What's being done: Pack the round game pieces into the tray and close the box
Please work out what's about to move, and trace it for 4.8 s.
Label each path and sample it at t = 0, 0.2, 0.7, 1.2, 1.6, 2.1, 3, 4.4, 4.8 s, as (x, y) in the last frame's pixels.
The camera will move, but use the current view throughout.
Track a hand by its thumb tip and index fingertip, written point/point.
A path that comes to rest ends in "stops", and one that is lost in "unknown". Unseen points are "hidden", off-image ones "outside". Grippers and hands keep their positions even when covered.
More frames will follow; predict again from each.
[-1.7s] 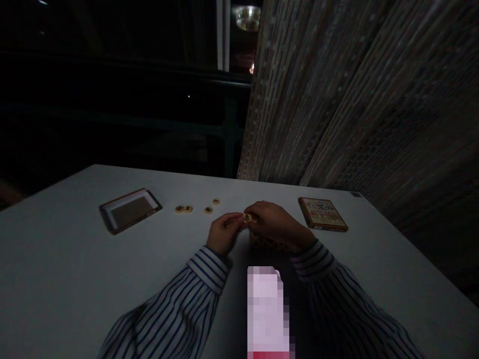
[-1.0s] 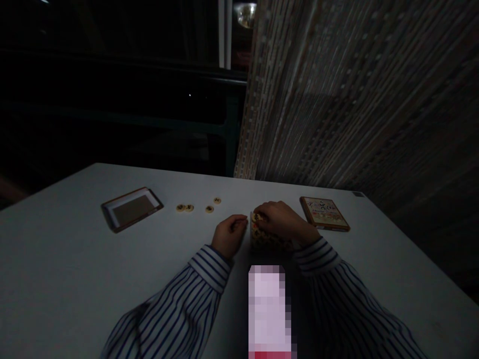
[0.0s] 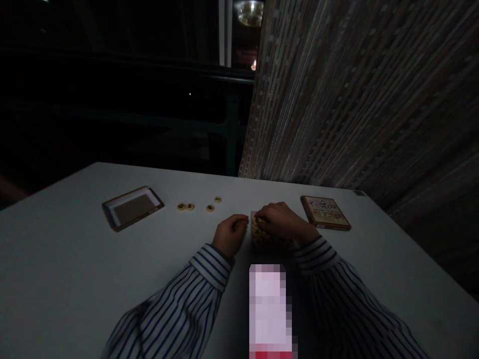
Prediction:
left hand: (246, 222)/(249, 219) (246, 222)/(249, 219) (246, 222)/(249, 220) (246, 222)/(249, 220) (247, 222)/(249, 220) (246, 222)/(249, 220) (247, 222)/(249, 220) (253, 235)/(255, 227) (253, 236)/(255, 227)
right hand: (261, 222)/(256, 219) (261, 221)/(256, 219) (262, 223)/(257, 222) (264, 224)/(257, 224) (263, 224)/(259, 225) (264, 224)/(259, 225) (273, 204)/(267, 200) (291, 230)/(280, 226) (290, 230)/(279, 224)

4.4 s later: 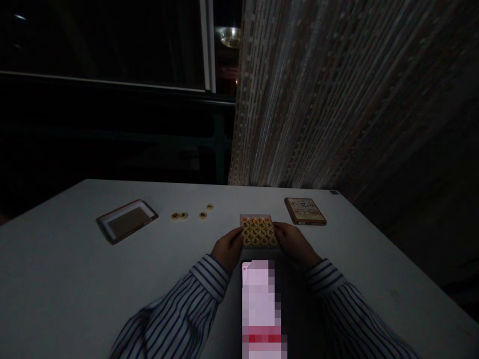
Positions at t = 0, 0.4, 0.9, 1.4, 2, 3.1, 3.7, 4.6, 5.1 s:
round cream game piece: (203, 214) (203, 214) (203, 214) hidden hidden (206, 214) (210, 213) (238, 193) (240, 195)
left hand: (242, 236)/(244, 229) (243, 236)/(244, 229) (234, 231)/(235, 224) (213, 217)/(213, 210) (205, 219)/(203, 210) (210, 215)/(208, 207) (213, 214)/(211, 207) (241, 197)/(242, 190) (244, 199)/(244, 190)
right hand: (276, 228)/(267, 226) (275, 228)/(266, 225) (277, 226)/(273, 221) (268, 227)/(265, 228) (237, 219)/(236, 219) (244, 203)/(241, 202) (251, 194)/(247, 194) (252, 190)/(248, 191) (244, 194)/(241, 194)

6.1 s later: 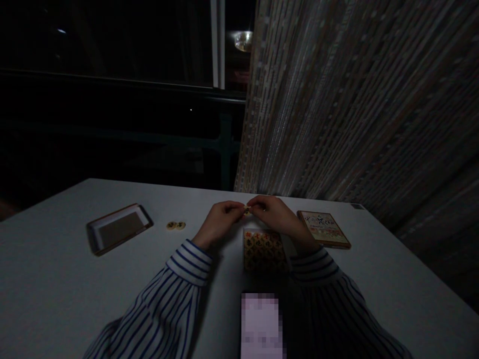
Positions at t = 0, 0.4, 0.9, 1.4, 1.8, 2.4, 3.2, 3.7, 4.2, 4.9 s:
round cream game piece: (247, 209) (246, 211) (245, 211) (247, 215) (252, 223) (254, 231) hidden hidden hidden hidden
left hand: (246, 209)/(247, 209) (245, 209)/(246, 209) (244, 209)/(245, 210) (243, 216)/(246, 216) (241, 221)/(245, 223) (240, 226)/(246, 225) (239, 229)/(246, 227) (239, 229)/(246, 228) stops
right hand: (252, 208)/(245, 207) (250, 208)/(244, 209) (245, 216)/(241, 209) (248, 220)/(243, 214) (253, 226)/(247, 221) (257, 234)/(253, 230) (256, 232)/(254, 231) stops

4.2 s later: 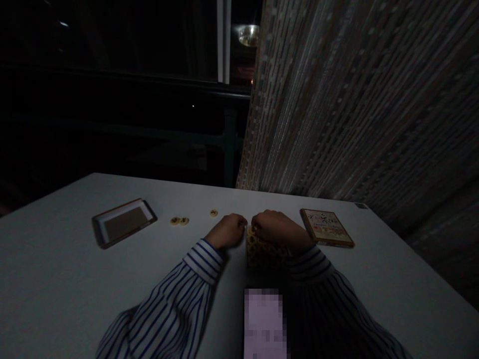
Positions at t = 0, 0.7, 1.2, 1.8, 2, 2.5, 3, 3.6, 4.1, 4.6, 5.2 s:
round cream game piece: (214, 212) (214, 212) (214, 212) (214, 212) (214, 212) hidden hidden (213, 211) (214, 210) (221, 203) (231, 196)
left hand: (243, 226)/(249, 227) (243, 227)/(249, 228) (243, 228)/(249, 229) (244, 227)/(249, 228) (244, 227)/(249, 227) (238, 213)/(238, 218) (220, 208)/(220, 201) (216, 213)/(215, 210) (217, 212)/(216, 207) (225, 205)/(225, 195) (234, 199)/(234, 189)
right hand: (259, 228)/(255, 227) (256, 228)/(254, 228) (257, 228)/(254, 228) (257, 228)/(253, 227) (257, 227)/(253, 226) (256, 212)/(256, 214) (251, 206)/(250, 205) (251, 210)/(249, 209) stops

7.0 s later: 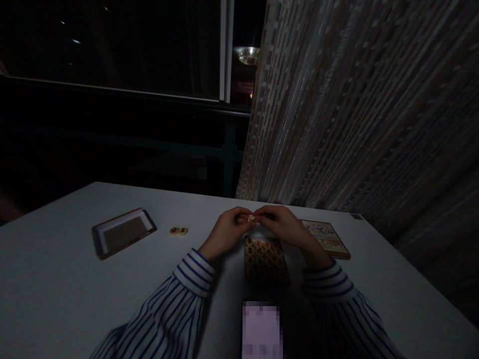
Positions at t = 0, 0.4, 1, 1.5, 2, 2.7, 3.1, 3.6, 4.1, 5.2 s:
round cream game piece: (251, 218) (252, 219) (254, 222) (254, 224) (253, 221) (253, 222) (257, 224) (261, 231) (263, 237) hidden
left hand: (256, 224)/(254, 216) (256, 222)/(252, 220) (253, 219)/(254, 221) (254, 220)/(255, 221) (252, 220)/(254, 219) (253, 221)/(254, 220) (251, 223)/(253, 222) (244, 229)/(248, 226) (243, 233)/(247, 235) (242, 236)/(244, 238)
right hand: (257, 217)/(250, 218) (257, 220)/(252, 220) (259, 219)/(253, 220) (258, 219)/(254, 221) (256, 222)/(249, 220) (255, 227)/(251, 217) (258, 229)/(254, 221) (262, 236)/(260, 233) (266, 241)/(262, 238) (266, 242)/(262, 239)

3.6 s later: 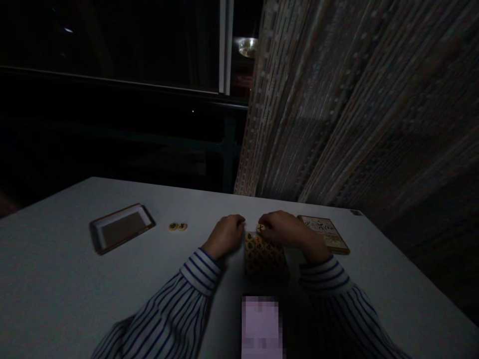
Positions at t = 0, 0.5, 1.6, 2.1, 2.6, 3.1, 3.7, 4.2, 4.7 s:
left hand: (244, 224)/(247, 222) (242, 228)/(247, 230) stops

